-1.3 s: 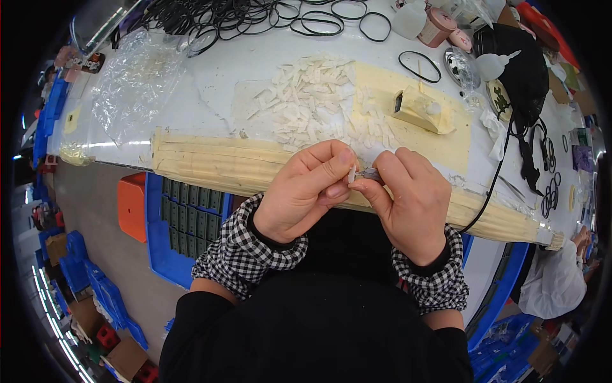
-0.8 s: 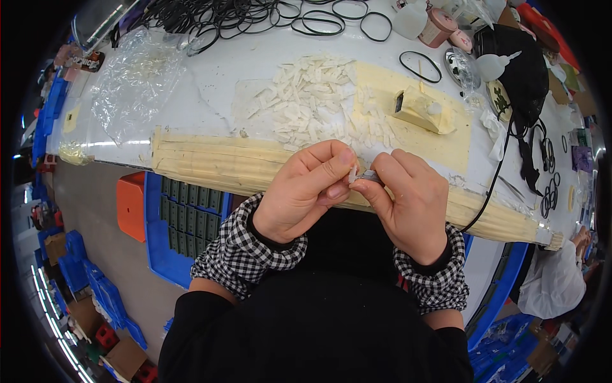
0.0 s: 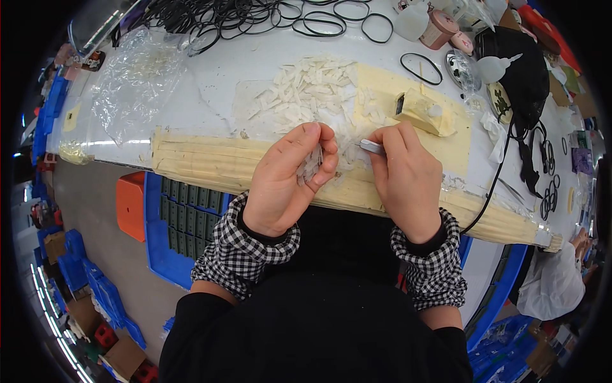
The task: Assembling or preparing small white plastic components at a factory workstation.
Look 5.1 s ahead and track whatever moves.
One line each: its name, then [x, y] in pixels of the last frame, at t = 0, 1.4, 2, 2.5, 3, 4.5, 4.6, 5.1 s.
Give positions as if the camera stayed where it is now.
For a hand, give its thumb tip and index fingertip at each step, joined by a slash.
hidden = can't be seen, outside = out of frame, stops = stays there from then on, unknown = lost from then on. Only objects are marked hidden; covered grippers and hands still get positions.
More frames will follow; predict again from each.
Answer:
small metal trimming knife: [373, 146] [374, 166] [372, 170] [372, 172] [374, 174] [411, 165] [415, 170] [377, 169]
small white plastic piece: hidden hidden hidden hidden hidden hidden [373, 153] [349, 168]
left hand: [309, 125]/[330, 136] [345, 145]/[353, 163] [346, 146]/[353, 166] [348, 147]/[355, 167] [347, 147]/[356, 165] [340, 151]/[356, 143] [354, 158]/[368, 156] [339, 143]/[348, 165]
right hand: [374, 154]/[380, 145] [349, 179]/[378, 169] [348, 184]/[379, 173] [347, 184]/[379, 174] [349, 187]/[379, 175] [384, 152]/[388, 145] [381, 153]/[387, 148] [351, 180]/[375, 168]

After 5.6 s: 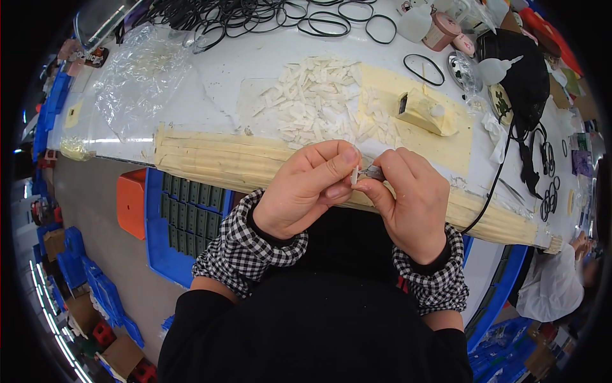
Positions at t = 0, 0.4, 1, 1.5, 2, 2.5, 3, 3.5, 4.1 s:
small metal trimming knife: [374, 172] [373, 175] [373, 176] [372, 178] [395, 157] [391, 153] [379, 143] [387, 183] [376, 168]
small white plastic piece: [355, 174] [355, 177] [354, 177] [354, 177] [326, 147] hidden hidden hidden hidden
small white plastic piece: hidden hidden hidden hidden hidden hidden hidden [356, 153] [354, 168]
left hand: [347, 145]/[353, 171] [348, 145]/[354, 171] [348, 145]/[350, 173] [346, 146]/[348, 174] [318, 126]/[334, 141] [331, 130]/[348, 132] [330, 131]/[346, 130] [344, 138]/[359, 150] [343, 141]/[356, 160]
right hand: [352, 182]/[383, 175] [354, 184]/[383, 175] [352, 187]/[382, 176] [355, 187]/[386, 180] [384, 159]/[394, 154] [383, 156]/[391, 148] [377, 147]/[384, 139] [366, 166]/[370, 155] [352, 177]/[383, 170]

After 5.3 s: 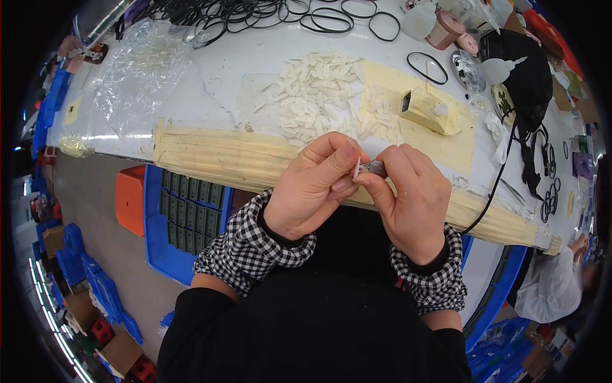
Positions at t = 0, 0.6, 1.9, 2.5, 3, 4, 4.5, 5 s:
small metal trimming knife: [375, 168] hidden [388, 165] [396, 163] [378, 164] [376, 166] [375, 169] [376, 174]
small white plastic piece: [357, 169] [357, 169] [327, 136] hidden hidden hidden hidden hidden
left hand: [345, 141]/[354, 155] [344, 141]/[353, 155] [312, 120]/[321, 130] [337, 136]/[354, 131] [345, 140]/[353, 160] [347, 140]/[360, 160] [350, 146]/[357, 166] [351, 150]/[359, 168]

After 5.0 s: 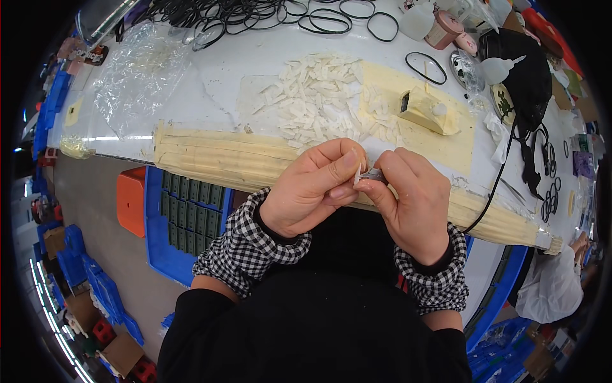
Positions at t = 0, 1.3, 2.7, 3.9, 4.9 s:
small metal trimming knife: [374, 175] [351, 173] [378, 155] [367, 172] [366, 180]
small white plastic piece: [358, 174] [311, 137] hidden hidden hidden
small white plastic piece: hidden hidden [349, 154] [349, 176] [349, 181]
left hand: [349, 151]/[357, 169] [298, 118]/[303, 133] [335, 139]/[346, 149] [339, 157]/[346, 169] [341, 160]/[349, 176]
right hand: [352, 186]/[383, 176] [353, 180]/[356, 169] [351, 171]/[372, 160] [344, 188]/[373, 176] [344, 195]/[367, 180]

